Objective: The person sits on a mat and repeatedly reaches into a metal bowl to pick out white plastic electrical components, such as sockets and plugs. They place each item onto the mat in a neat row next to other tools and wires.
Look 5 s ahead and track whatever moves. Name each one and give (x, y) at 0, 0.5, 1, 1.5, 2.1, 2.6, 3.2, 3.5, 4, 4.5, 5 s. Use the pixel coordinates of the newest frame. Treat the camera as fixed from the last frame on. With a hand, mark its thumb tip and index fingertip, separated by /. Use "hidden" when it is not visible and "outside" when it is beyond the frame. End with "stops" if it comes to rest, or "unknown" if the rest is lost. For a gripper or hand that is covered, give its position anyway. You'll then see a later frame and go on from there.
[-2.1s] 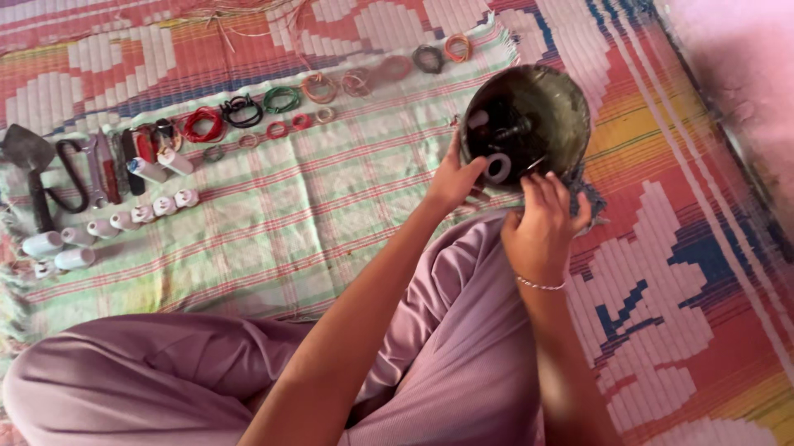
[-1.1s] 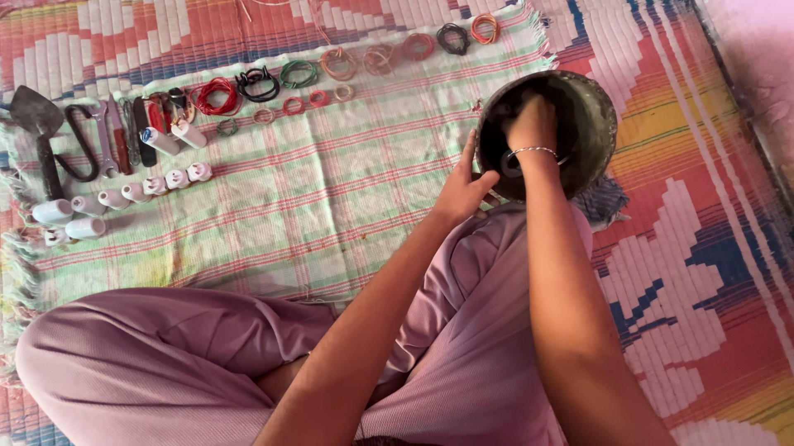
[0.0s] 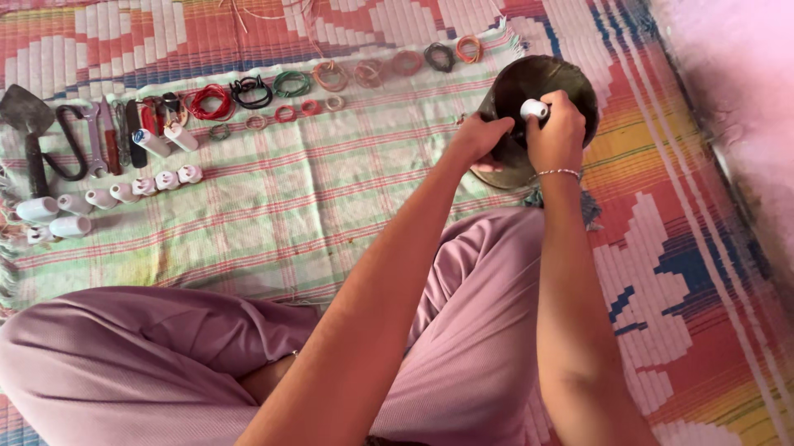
dark metal container: (535, 121) (537, 142) (537, 142) (537, 142) (537, 142) (537, 142) (537, 142) (537, 142) (537, 142) (537, 126) (550, 124)
white plastic socket piece: (533, 110) (554, 88) (272, 155) (134, 217) (133, 212) (126, 207) (115, 212) stops
left hand: (510, 121)/(492, 127) (459, 106)/(456, 117) outside/(12, 139) outside/(26, 235) outside/(17, 229) outside/(9, 221) outside/(12, 218) (99, 147)/(131, 151) (401, 125)/(383, 137) (525, 130)/(496, 135) (509, 148)/(478, 107)
right hand: (530, 114)/(544, 103) (561, 86)/(565, 90) (281, 158)/(284, 147) (152, 221)/(149, 203) (143, 213)/(144, 196) (138, 213)/(139, 194) (157, 212)/(162, 198) (235, 190)/(241, 185) (451, 151)/(461, 145) (543, 203)/(560, 154) (548, 220)/(564, 171)

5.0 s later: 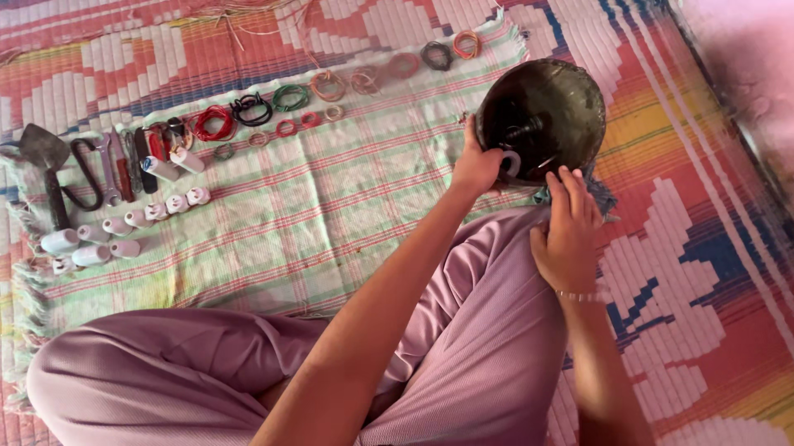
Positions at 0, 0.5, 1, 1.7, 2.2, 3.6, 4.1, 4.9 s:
dark metal container: (540, 124) (533, 145) (532, 149) (530, 155) (533, 149) (532, 145) (536, 116) (529, 105)
left hand: (498, 154)/(464, 114) (485, 181)/(457, 127) (482, 190)/(454, 135) (480, 196)/(450, 143) (480, 197)/(447, 145) (484, 194)/(451, 143) (498, 164)/(462, 126) (498, 114)/(446, 120)
right hand: (541, 226)/(552, 175) (551, 215)/(542, 202) (542, 216)/(533, 208) (523, 214)/(518, 205) (497, 135)/(512, 110) (488, 135)/(492, 128) (521, 135)/(530, 137) (536, 123)/(539, 124)

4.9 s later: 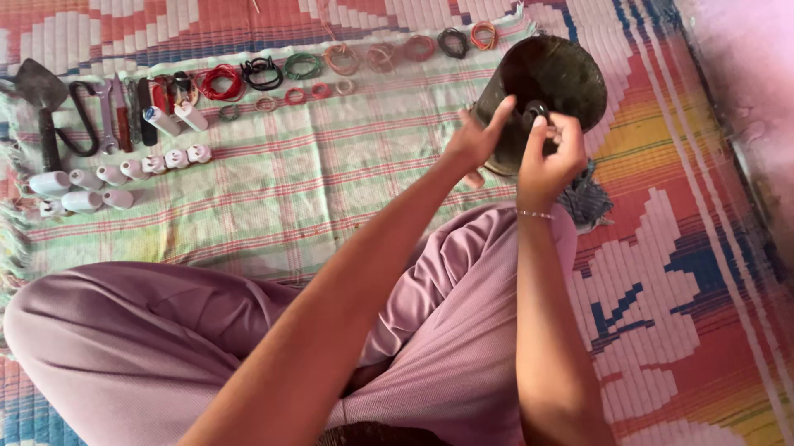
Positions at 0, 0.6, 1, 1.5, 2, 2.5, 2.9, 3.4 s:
dark metal container: (541, 105) (570, 124) stops
round black plug: (536, 114) (427, 156) (314, 181) (221, 209) (219, 218) (224, 210) (194, 193) (196, 192)
left hand: (510, 105)/(458, 110) (277, 165)/(284, 163) (41, 201)/(70, 192) (38, 236)/(73, 218) (47, 231)/(85, 211) stops
right hand: (548, 116)/(550, 118) (440, 161)/(423, 158) (327, 183)/(322, 177) (212, 210)/(220, 206) (224, 213)/(226, 209) (225, 210)/(233, 203) (198, 190)/(206, 191) (200, 190)/(209, 195)

